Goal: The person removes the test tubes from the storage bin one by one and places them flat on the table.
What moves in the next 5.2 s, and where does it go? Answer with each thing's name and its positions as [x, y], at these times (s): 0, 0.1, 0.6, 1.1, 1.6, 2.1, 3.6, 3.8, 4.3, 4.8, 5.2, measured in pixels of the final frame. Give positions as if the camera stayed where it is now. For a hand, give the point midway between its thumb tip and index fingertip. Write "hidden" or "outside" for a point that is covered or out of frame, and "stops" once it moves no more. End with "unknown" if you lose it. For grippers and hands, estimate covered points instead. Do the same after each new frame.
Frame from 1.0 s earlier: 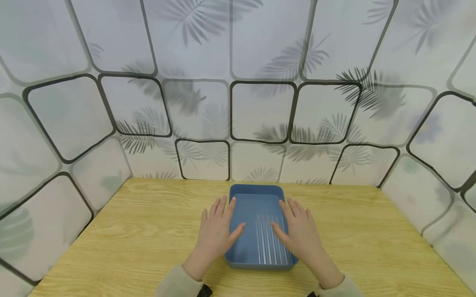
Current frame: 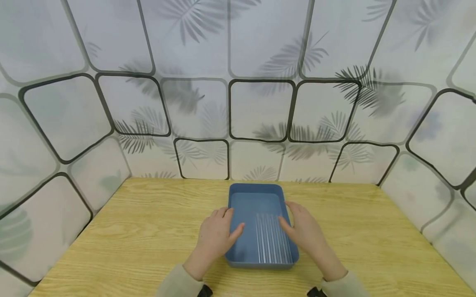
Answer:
right hand: [282, 210] [282, 209] [287, 206] [291, 207] [291, 216] [290, 222] stops

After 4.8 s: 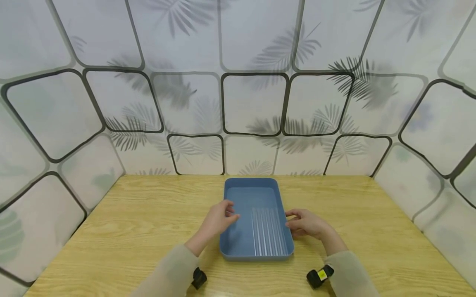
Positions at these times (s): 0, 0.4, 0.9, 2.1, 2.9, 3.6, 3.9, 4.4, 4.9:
clear glass test tube: [254, 232] [254, 232] [254, 232] [254, 232] [256, 230] [254, 225] [255, 220] [253, 215] [236, 210]
left hand: [237, 210] [242, 215] [248, 220] [254, 222] [255, 224] [254, 218] [256, 211] [254, 204] [237, 200]

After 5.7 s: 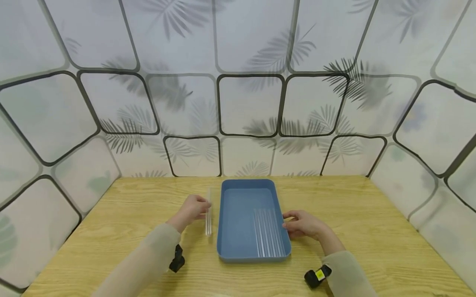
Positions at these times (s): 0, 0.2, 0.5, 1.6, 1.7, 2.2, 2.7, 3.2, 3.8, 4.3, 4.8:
clear glass test tube: [210, 212] [207, 214] [205, 218] [207, 223] stops
left hand: [210, 204] [208, 207] [207, 212] [208, 216] [208, 216] [208, 216] [206, 215] [206, 216] [205, 213] [207, 203] [224, 199]

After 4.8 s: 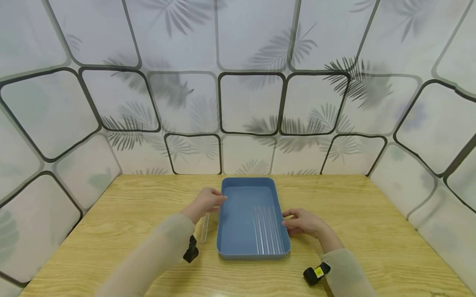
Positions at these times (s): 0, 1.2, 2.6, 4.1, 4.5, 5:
clear glass test tube: [257, 230] [257, 230] [257, 230] [258, 228] [256, 224] [250, 216]
left hand: [225, 197] [245, 215] [257, 221] [258, 220] [255, 213] [251, 204]

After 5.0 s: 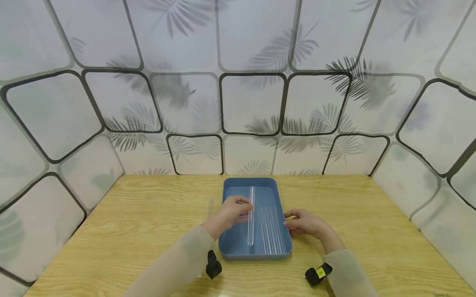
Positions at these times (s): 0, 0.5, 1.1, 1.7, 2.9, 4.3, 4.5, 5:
clear glass test tube: [251, 216] [243, 215] [218, 214] [202, 216] [198, 222] stops
left hand: [252, 204] [245, 203] [220, 202] [204, 205] [200, 214] stops

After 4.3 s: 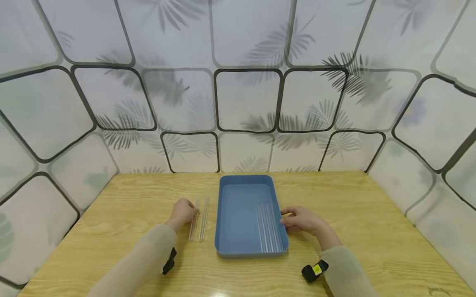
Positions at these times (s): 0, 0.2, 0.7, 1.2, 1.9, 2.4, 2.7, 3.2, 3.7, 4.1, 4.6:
left hand: [196, 210] [196, 211] [196, 211] [195, 212] [195, 212] [193, 210] [192, 205] [203, 200] [218, 195] [230, 202] [241, 211]

